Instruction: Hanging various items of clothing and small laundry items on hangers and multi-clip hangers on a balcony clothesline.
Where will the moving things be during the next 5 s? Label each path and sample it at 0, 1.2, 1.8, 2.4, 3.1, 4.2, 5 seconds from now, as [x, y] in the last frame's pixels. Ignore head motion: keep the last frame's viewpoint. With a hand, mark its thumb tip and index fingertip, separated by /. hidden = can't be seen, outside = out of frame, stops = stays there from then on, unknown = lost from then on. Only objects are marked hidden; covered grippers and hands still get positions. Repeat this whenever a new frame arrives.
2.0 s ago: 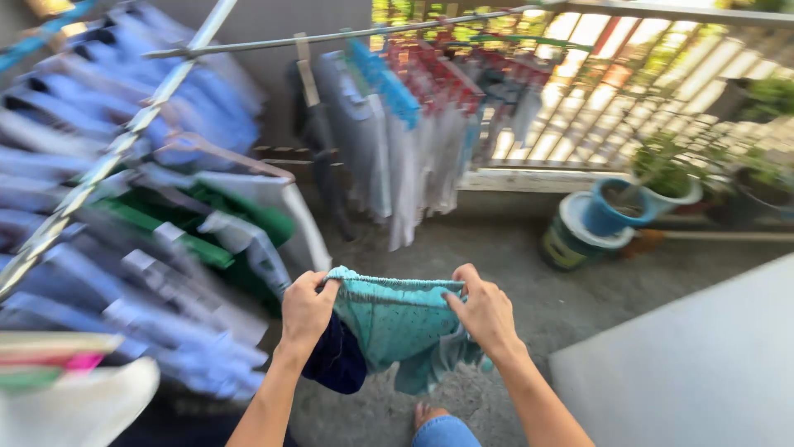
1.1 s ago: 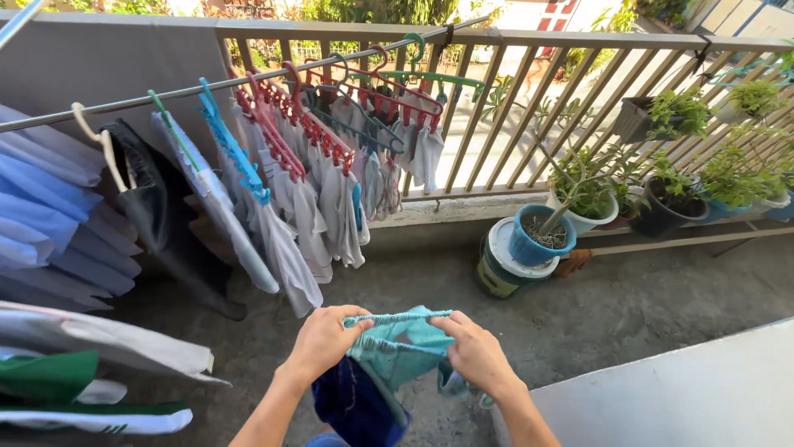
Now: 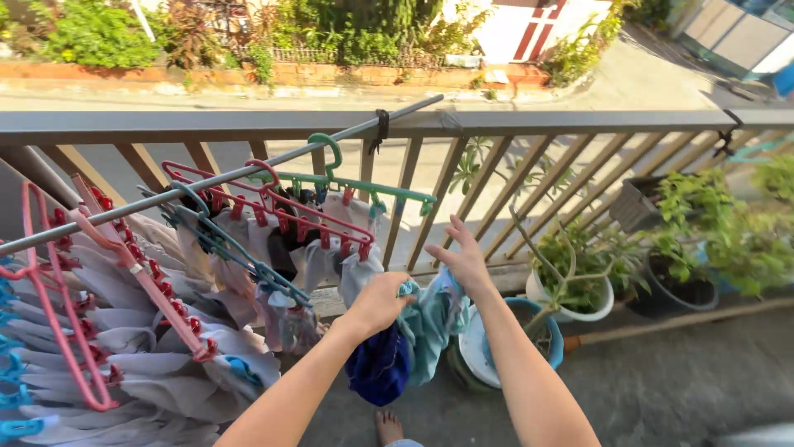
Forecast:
teal patterned underwear: [419, 329] [441, 246] [395, 254] [383, 277] [426, 253] [432, 225] [432, 225]
dark blue underwear: [378, 364] [455, 278] [397, 301] [380, 324] [439, 288] [381, 318] [376, 326]
light aqua garment with white trim: [447, 298] [484, 248] [454, 249] [461, 265] [468, 238] [461, 244] [468, 234]
green multi-clip hanger: [341, 184] [412, 196] [366, 191] [367, 200] [365, 187] [364, 167] [364, 167]
left hand: [415, 297]/[410, 285] [438, 225]/[429, 221] [444, 277]/[443, 272] [407, 305]/[404, 306] [416, 240]/[420, 236] [377, 266]/[366, 246] [374, 255]/[377, 258]
right hand: [430, 247]/[452, 217] [458, 210]/[452, 207] [429, 210]/[426, 205] [435, 226]/[425, 214] [445, 213]/[425, 201] [474, 192]/[465, 176] [542, 140]/[542, 122]

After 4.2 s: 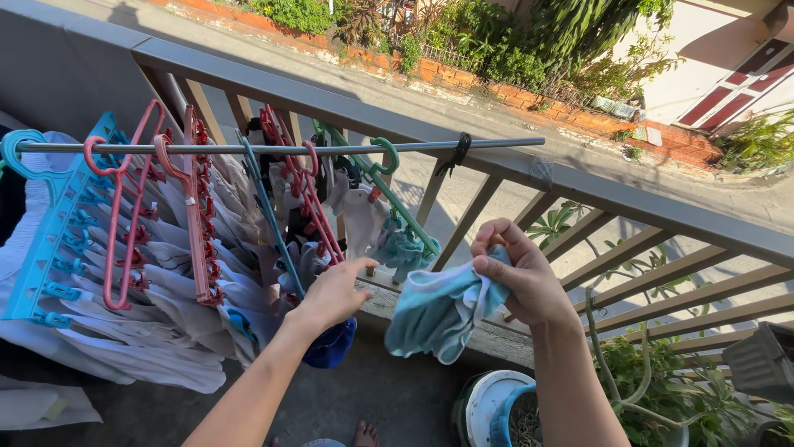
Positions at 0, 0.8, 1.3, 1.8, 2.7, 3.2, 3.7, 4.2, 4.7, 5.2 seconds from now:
dark blue underwear: [329, 344] [313, 349] [387, 347] [394, 288] [356, 290] [354, 273] [354, 272] [354, 276] [336, 232] hidden
light aqua garment with white trim: [440, 310] [469, 303] [472, 344] [416, 331] [373, 313] [352, 304] [380, 295] [365, 308] [266, 386] outside
green multi-clip hanger: [378, 186] [378, 186] [378, 186] [349, 182] [372, 206] [394, 207] [397, 209] [393, 211] [385, 249] hidden
left hand: [364, 289]/[366, 264] [362, 277]/[368, 281] [406, 291]/[417, 273] [384, 221]/[390, 218] [369, 217]/[360, 212] [366, 225]/[366, 227] [362, 221]/[361, 217] [369, 227]/[364, 219] [245, 394]/[243, 374] outside
right hand: [480, 261]/[481, 239] [605, 238]/[613, 217] [440, 272]/[431, 258] [417, 233]/[414, 239] [403, 218]/[414, 196] [375, 215]/[370, 210] [391, 214]/[382, 216] [388, 224]/[377, 227] [297, 205]/[287, 225] outside

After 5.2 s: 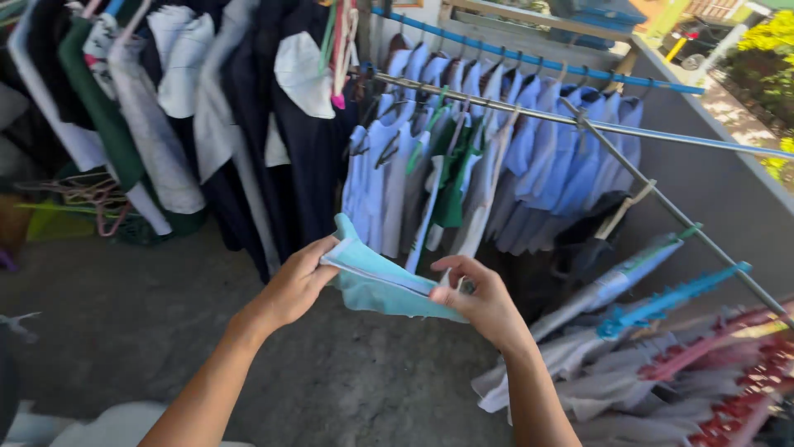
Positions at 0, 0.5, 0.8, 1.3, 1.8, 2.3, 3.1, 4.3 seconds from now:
light aqua garment with white trim: [387, 283] [211, 255] [204, 202] [235, 176] [244, 169] [222, 148] [236, 167] [236, 167]
red hanger with pink clip: [337, 50] [337, 50] [337, 50] [337, 50] [306, 78] [301, 65] [258, 77] hidden
left hand: [344, 262]/[351, 256] [190, 197]/[189, 194] [169, 143]/[173, 146] [224, 154]/[234, 154] [268, 136]/[267, 139] [253, 121]/[252, 121] [202, 242]/[205, 230] outside
right hand: [437, 281]/[446, 264] [312, 209]/[313, 200] [308, 159]/[308, 162] [288, 162]/[295, 168] [283, 125]/[273, 123] [283, 120]/[277, 113] [213, 202]/[207, 195] outside

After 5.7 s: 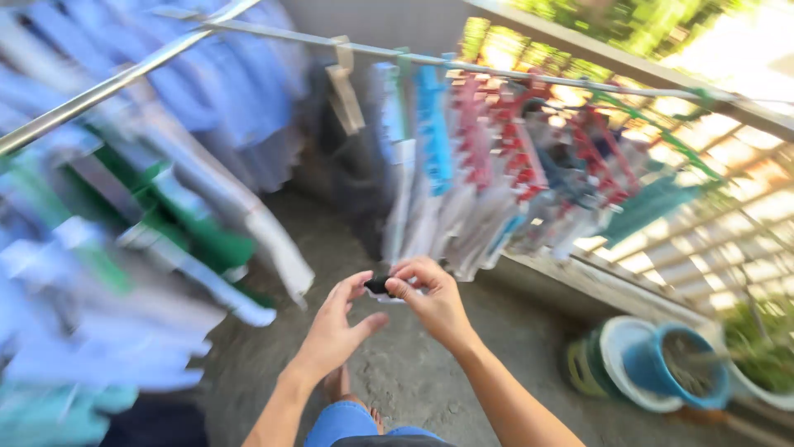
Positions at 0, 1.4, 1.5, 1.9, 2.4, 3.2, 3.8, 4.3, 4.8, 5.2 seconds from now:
black and white patterned sock: [382, 288] [694, 127] [702, 125] [635, 177] [630, 187] [634, 180] [669, 155] [704, 139] [693, 139] [671, 179]
black and white patterned sock: hidden hidden hidden hidden [653, 159] [713, 149] [774, 138] outside [752, 147] [790, 127]
green multi-clip hanger: [651, 127] [651, 127] [651, 127] [655, 142] [668, 137] [696, 114] stops
left hand: [383, 319]/[368, 276] [600, 182]/[595, 190] [597, 182]/[590, 190] [568, 192]/[558, 185] [548, 194]/[537, 205] [545, 197]/[533, 202] [563, 169]/[574, 179] [576, 165]/[573, 179] [573, 164]/[571, 169] [600, 191]/[595, 196]
right hand: [390, 283]/[397, 281] [529, 171]/[563, 163] [537, 170]/[564, 165] [549, 193]/[543, 193] [560, 207]/[548, 207] [560, 183]/[549, 180] [639, 198]/[639, 195] [620, 199]/[613, 201] [599, 217]/[599, 216] [612, 207]/[614, 205]

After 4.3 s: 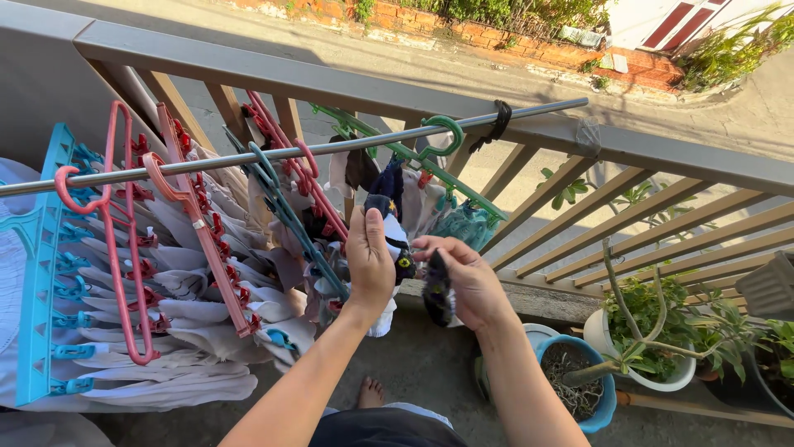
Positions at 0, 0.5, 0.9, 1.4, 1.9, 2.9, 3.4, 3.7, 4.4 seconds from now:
black and white patterned sock: [392, 242] [385, 234] [387, 304] hidden hidden [404, 273] [302, 347] [272, 428] [290, 399]
black and white patterned sock: [439, 288] [434, 290] [443, 280] [388, 239] [341, 214] [284, 227] stops
green multi-clip hanger: [416, 159] [416, 159] [416, 159] [416, 159] [385, 163] [366, 200] [366, 200] [466, 139] [475, 152]
dark red multi-clip hanger: [298, 168] [298, 168] [298, 168] [298, 168] [298, 168] [298, 168] [311, 195] [334, 186] [334, 186]
left hand: [373, 212]/[383, 227] [371, 210]/[377, 213] [427, 231]/[428, 236] [381, 202]/[374, 196] [338, 194]/[339, 186] [411, 274]/[409, 262] [328, 325]/[330, 330] [293, 348]/[303, 350] [308, 345]/[318, 349]
right hand: [447, 245]/[439, 250] [444, 261]/[445, 257] [450, 249]/[454, 243] [384, 200]/[388, 195] [347, 160]/[345, 159] [358, 216]/[357, 199] [382, 236]/[382, 199] [497, 134]/[511, 119] [489, 149]/[508, 147]

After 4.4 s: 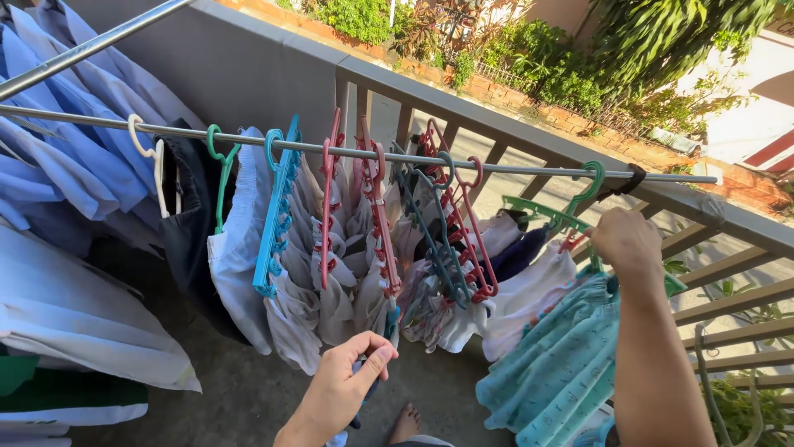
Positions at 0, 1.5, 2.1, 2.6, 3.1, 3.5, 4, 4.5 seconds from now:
black and white patterned sock: [357, 395] [333, 418] [232, 413] [263, 409] [205, 412] outside outside outside
green multi-clip hanger: [577, 226] [550, 233] [550, 233] [550, 233] [550, 233] hidden hidden hidden
dark red multi-clip hanger: [464, 217] [495, 212] [481, 254] [481, 254] [481, 254] hidden hidden hidden
left hand: [386, 351]/[391, 358] [368, 366]/[376, 376] [219, 388]/[213, 366] [238, 384]/[239, 380] [176, 397]/[177, 393] outside outside outside
right hand: [581, 230]/[600, 233] [504, 234]/[515, 215] [240, 395]/[239, 378] [272, 383]/[280, 374] [220, 384]/[216, 392] outside outside outside

